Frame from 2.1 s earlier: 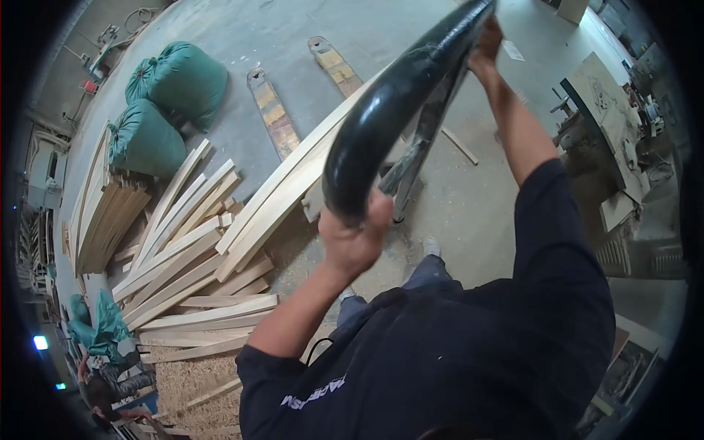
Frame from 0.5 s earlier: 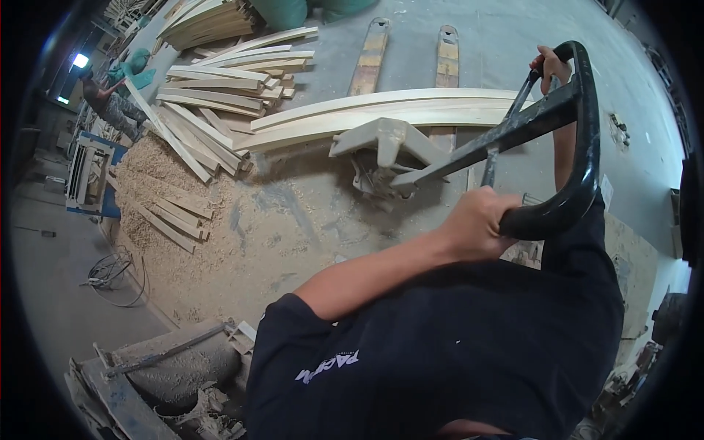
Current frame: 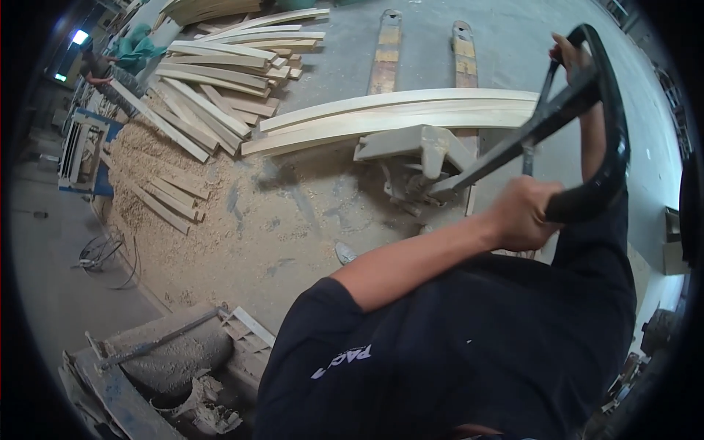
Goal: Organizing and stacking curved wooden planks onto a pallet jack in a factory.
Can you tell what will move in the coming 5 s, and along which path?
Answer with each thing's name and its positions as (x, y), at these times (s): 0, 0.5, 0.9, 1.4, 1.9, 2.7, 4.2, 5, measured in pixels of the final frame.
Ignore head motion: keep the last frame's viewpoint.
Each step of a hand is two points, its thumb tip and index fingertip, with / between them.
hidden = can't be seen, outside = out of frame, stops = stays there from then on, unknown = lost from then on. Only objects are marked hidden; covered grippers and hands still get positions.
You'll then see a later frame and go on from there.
yellow pallet jack with black handle: (421, 151) (421, 149) (414, 146) (387, 139) (397, 122) (412, 145) stops
bundle of curved wooden planks: (391, 113) (391, 113) (391, 113) (391, 113) (391, 113) (391, 113) (426, 128) (390, 145)
left hand: (564, 218)/(560, 209) (576, 251)/(571, 218) (375, 192)/(374, 182) (305, 191)/(306, 193) (279, 157)/(277, 164) (314, 117)/(313, 119) (399, 111)/(403, 104) (404, 118)/(411, 112)
right hand: (560, 45)/(551, 36) (592, 53)/(588, 48) (671, 229)/(672, 147) (634, 178)/(651, 162) (641, 195)/(658, 216) (412, 107)/(419, 105) (435, 107)/(438, 112) (449, 127)/(452, 132)

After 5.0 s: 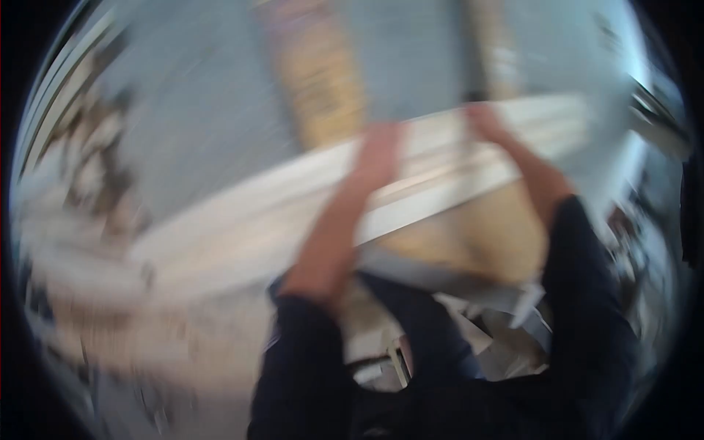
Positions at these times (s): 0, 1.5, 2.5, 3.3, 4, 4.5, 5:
bundle of curved wooden planks: (368, 187) (290, 221) (273, 212) stops
curved wooden plank: hidden hidden (138, 360) (138, 360) (136, 362) (127, 394) outside
left hand: (392, 148)/(401, 124) (183, 292)/(167, 289) (213, 363)/(211, 354) (231, 389)/(237, 386) (154, 327)/(160, 323) (192, 363)/(192, 358) (132, 376)/(138, 361)
right hand: (463, 111)/(467, 117) (381, 208)/(381, 193) unknown

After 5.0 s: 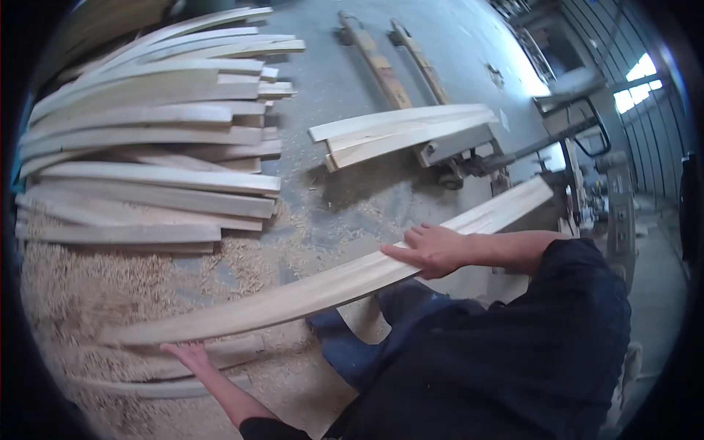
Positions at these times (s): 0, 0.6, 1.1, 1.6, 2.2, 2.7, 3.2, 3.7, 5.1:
curved wooden plank: (352, 280) (436, 127) (431, 96) (431, 97) (399, 113) (405, 95) (402, 107) (391, 110) (386, 125)
left hand: (163, 349)/(177, 339) (272, 235)/(275, 232) (377, 135)/(373, 137) (421, 138)/(418, 141) (298, 132)/(282, 141) (315, 131)/(304, 134) (335, 173)/(321, 169) (306, 144)/(293, 143) (342, 311)/(334, 325)
right hand: (418, 277)/(383, 249) (442, 143)/(439, 134) (409, 121)/(398, 110) (385, 119)/(385, 127) (406, 116)/(410, 116) (403, 108)/(406, 111) (407, 108)/(409, 111) (406, 123)/(405, 118) (429, 182)/(426, 175)

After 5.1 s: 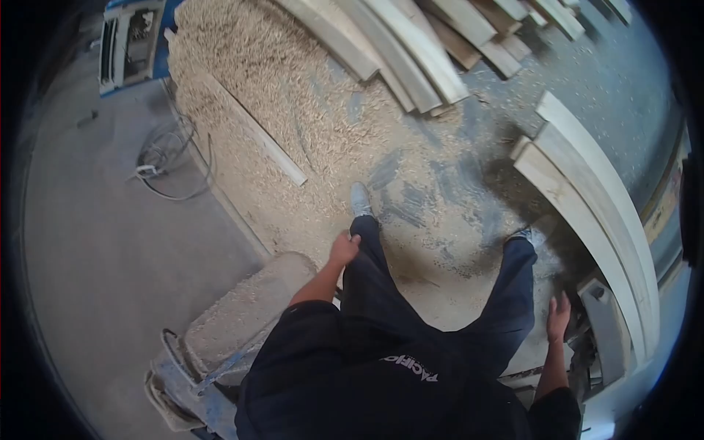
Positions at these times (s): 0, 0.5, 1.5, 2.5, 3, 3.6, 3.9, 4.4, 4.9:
curved wooden plank with a dark knot: (255, 129) (259, 140) (198, 156) (426, 298) (595, 315) (643, 269) (654, 251) (655, 219) (640, 202)
left hand: (360, 236)/(347, 231) (305, 170)/(293, 178) (341, 278)/(355, 268) (392, 228)/(419, 228) (408, 201)/(413, 156) (520, 159)/(506, 129) (613, 168)/(609, 142) (642, 167)/(631, 154) (635, 171)/(623, 163)
right hand: (555, 301)/(566, 294) (462, 284)/(474, 285) (268, 227)/(273, 187) (429, 313)/(472, 270) (487, 242)/(521, 240) (640, 267)/(644, 257) (661, 256)/(660, 252) (660, 227)/(666, 220) (656, 228)/(656, 230)

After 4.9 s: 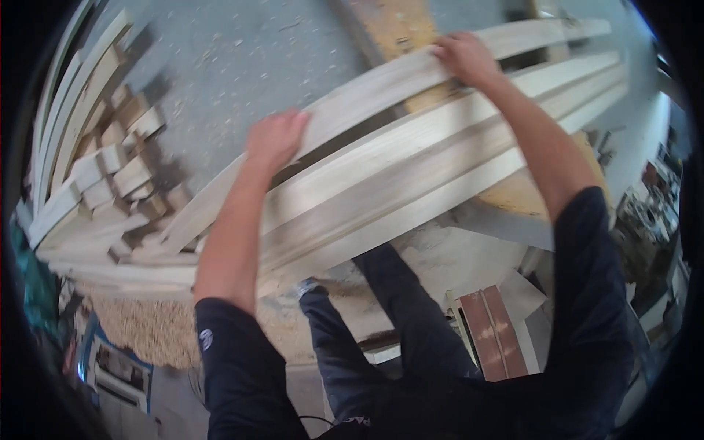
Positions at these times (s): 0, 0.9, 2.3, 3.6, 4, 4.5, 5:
curved wooden plank with a dark knot: (368, 97) (423, 90) stops
curved wooden plank: (134, 291) (134, 291) (150, 309) (401, 300) (433, 123) (488, 99) (404, 151)
left hand: (307, 112)/(299, 119) (228, 265)/(210, 262) (206, 303)/(208, 297) (264, 308)/(250, 299) (303, 205)/(280, 205) (504, 94)/(483, 81) (371, 228)/(362, 206)
right hand: (440, 50)/(445, 46) (455, 136)/(454, 112) (186, 327)/(169, 311) (561, 261)/(582, 221) (505, 286)/(523, 263) (570, 227)/(601, 220) (585, 223)/(606, 213)

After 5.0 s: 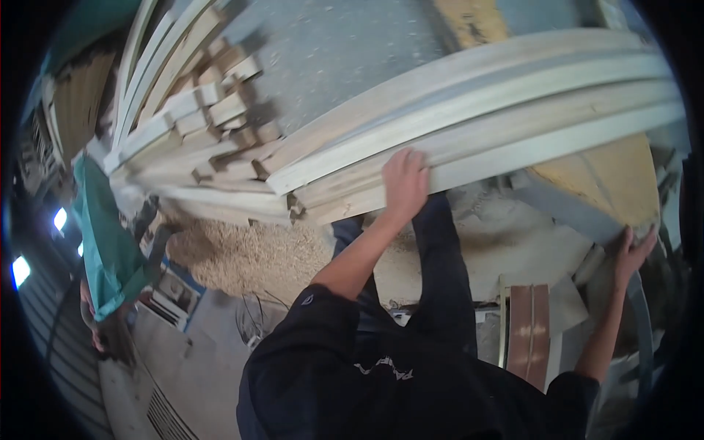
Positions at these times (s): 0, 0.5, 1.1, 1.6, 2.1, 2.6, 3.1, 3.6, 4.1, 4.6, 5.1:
curved wooden plank: (462, 107) (412, 110) (431, 113) (505, 98) stops
curved wooden plank: hidden (166, 172) (166, 172) (176, 168) (188, 180) (246, 142) (380, 132) (494, 62) (491, 69) (458, 60) (394, 31)
left hand: (427, 169)/(421, 148) (275, 172)/(273, 171) (306, 186)/(296, 182) (204, 171)/(211, 179) (218, 182)/(228, 174) (303, 220)/(306, 210) (205, 147)/(198, 136) (390, 107)/(367, 101) (452, 83)/(436, 70) (281, 145)/(271, 140) (396, 21)/(383, 32)
right hand: (634, 226)/(655, 222) (481, 75)/(477, 55) (513, 91)/(510, 67) (338, 214)/(337, 199) (193, 201)/(179, 181) (233, 171)/(218, 141) (503, 174)/(475, 113) (569, 65)/(564, 18) (441, 79)/(470, 72) (470, 22)/(485, 27) (493, 3)/outside

